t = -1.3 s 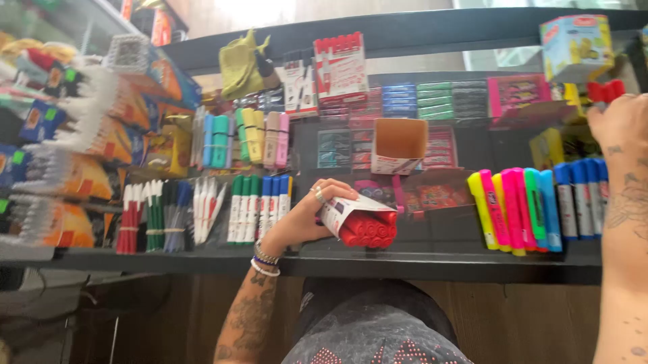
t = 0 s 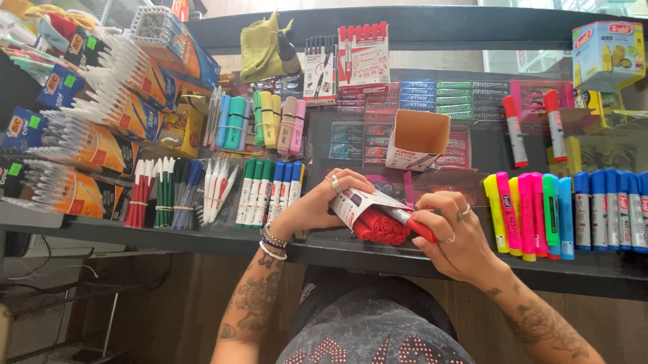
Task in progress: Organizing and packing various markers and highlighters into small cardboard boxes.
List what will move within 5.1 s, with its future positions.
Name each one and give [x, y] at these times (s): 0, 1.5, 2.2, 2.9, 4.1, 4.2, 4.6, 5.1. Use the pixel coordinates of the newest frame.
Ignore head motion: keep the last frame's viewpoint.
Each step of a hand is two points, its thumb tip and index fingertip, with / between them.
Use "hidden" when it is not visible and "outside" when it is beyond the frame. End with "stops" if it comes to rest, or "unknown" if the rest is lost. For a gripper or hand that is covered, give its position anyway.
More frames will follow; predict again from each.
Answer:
red-capped marker: [411, 222] [392, 198] hidden hidden hidden hidden hidden hidden
red-capped marker: [514, 131] [514, 131] [514, 131] [460, 216] [393, 211] [395, 210] [393, 208] [398, 204]
right hand: [416, 239]/[411, 213] [394, 208]/[398, 198] [477, 141]/[483, 130] [436, 229]/[451, 210] [388, 223]/[392, 200] [397, 221]/[400, 202] [406, 214]/[404, 208] [393, 204]/[404, 207]

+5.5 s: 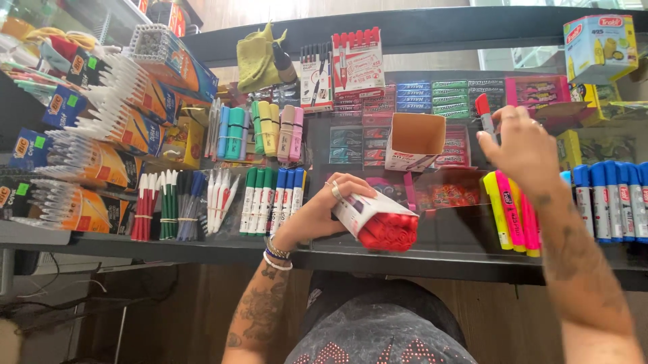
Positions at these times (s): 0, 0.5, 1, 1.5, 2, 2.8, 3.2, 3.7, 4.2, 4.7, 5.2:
white box of red markers: [376, 220] [373, 217] [373, 220] [370, 216] [370, 214] [363, 223] [365, 228] [367, 228] [375, 234] [379, 228] [378, 224]
red-capped marker: [487, 121] [507, 138] [398, 219] [367, 218] [368, 207] [355, 219] [368, 238] [534, 251] [449, 222] [451, 205] [402, 234]
left hand: [365, 220]/[373, 198] [363, 231]/[370, 197] [361, 236]/[372, 199] [360, 234]/[368, 196] [363, 233]/[369, 193] [364, 241]/[369, 204] [362, 242]/[368, 207] [362, 235]/[363, 207] [362, 246]/[375, 214] [382, 265]/[360, 194] [387, 225]/[370, 194]
right hand: [479, 133]/[495, 123] [499, 142]/[516, 123] [397, 222]/[404, 209] [404, 224]/[398, 206] [393, 213]/[399, 199] [371, 234]/[369, 209] [396, 269]/[397, 233] [596, 298]/[569, 245] [410, 267]/[379, 221] [415, 260]/[407, 227] [413, 250]/[413, 229]

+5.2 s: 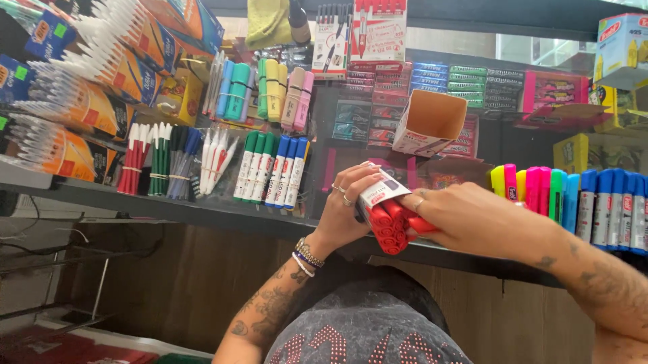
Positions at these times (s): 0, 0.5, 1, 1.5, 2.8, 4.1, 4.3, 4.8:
white box of red markers: [385, 208] [384, 207] [385, 207] [355, 203] [378, 199] [379, 196] [380, 194] [385, 207]
red-capped marker: [425, 223] [416, 215] [417, 222] [456, 249] [438, 244] [405, 204] [392, 188] hidden
left hand: [392, 211]/[381, 176] [390, 211]/[378, 177] [388, 208]/[376, 178] [366, 199]/[340, 177] [397, 205]/[365, 168] [398, 206]/[368, 170] [397, 203]/[366, 168] [396, 218]/[359, 183]
right hand: [418, 240]/[420, 218] [409, 239]/[430, 219] [412, 244]/[432, 224] [416, 249]/[401, 217] [394, 247]/[385, 217] [394, 216]/[396, 187] [402, 207]/[401, 195] [369, 223]/[392, 193]

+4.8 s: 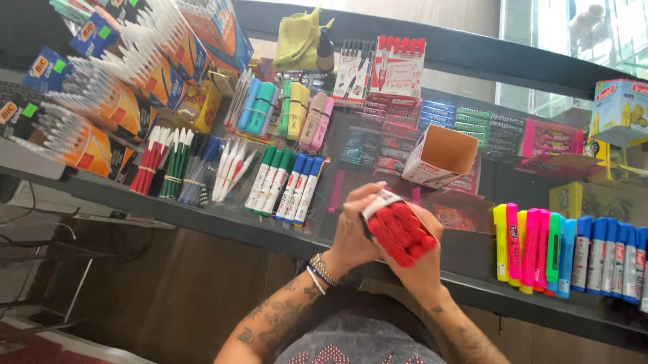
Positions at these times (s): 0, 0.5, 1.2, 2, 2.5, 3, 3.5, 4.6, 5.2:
white box of red markers: [397, 226] [591, 114] [464, 58] [462, 65] stops
open cardboard box with brown interior: [440, 157] [440, 157] [440, 157] [440, 157] [440, 157] [454, 171] [458, 185] [462, 190] [463, 193]
blue-capped marker: [580, 254] [580, 254] [580, 254] [580, 254] [580, 254] [579, 253] [643, 237] [485, 203] [487, 207]
left hand: [405, 239]/[374, 202] [404, 246]/[387, 211] [373, 262]/[371, 229] [374, 261]/[377, 227] [395, 236]/[393, 207] [447, 205]/[435, 140] [441, 214]/[446, 173] [463, 208]/[450, 201] [461, 209]/[445, 204]
right hand: [378, 241]/[402, 214] [549, 146]/[581, 116] [459, 86]/[467, 49] [480, 100]/[509, 67] [599, 250]/[634, 246] [571, 261]/[582, 259] [621, 248]/[639, 251] [494, 217]/[489, 194] [489, 214]/[487, 194]

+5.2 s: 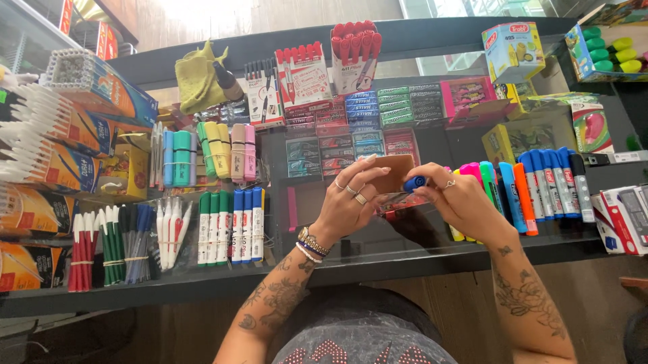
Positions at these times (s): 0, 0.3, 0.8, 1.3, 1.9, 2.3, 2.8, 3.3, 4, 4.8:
blue-capped marker: [533, 186] [533, 186] [533, 186] [533, 186] [531, 178] [533, 172] [445, 198] [408, 191] stops
right hand: [418, 191]/[410, 173] [414, 195]/[405, 180] [415, 195]/[402, 183] [431, 199]/[414, 177] [532, 195]/[541, 192] [529, 184]/[541, 186] [422, 199]/[438, 189] [402, 202]/[399, 184] [404, 200]/[399, 189] [542, 162]/[546, 150]

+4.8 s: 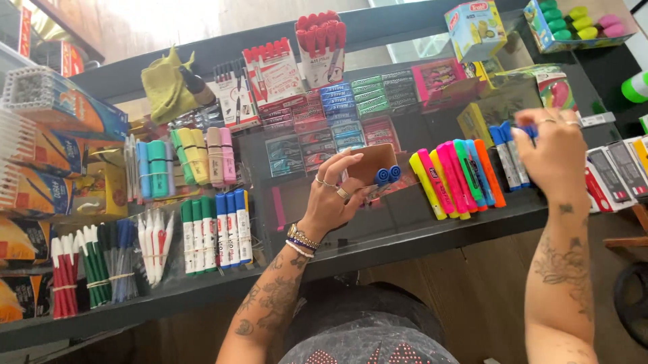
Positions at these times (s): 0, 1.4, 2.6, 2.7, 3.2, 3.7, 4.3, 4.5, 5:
blue-capped marker: [505, 158] [385, 155] [373, 174] [375, 173] [373, 175] [371, 180] [377, 180] stops
left hand: [369, 187]/[364, 182] [366, 188]/[370, 175] [367, 185]/[357, 182] [367, 185]/[357, 183] [365, 185]/[356, 183] [362, 185]/[356, 185] [364, 189]/[358, 185] [363, 188]/[357, 186] [366, 188]/[363, 165]
right hand: [509, 132]/[511, 121] [379, 150]/[409, 105] [368, 181]/[366, 168] [373, 180]/[369, 168] [376, 183]/[372, 174] [368, 201]/[369, 176] [368, 197]/[368, 174] [368, 195]/[370, 177] [512, 143]/[529, 136]

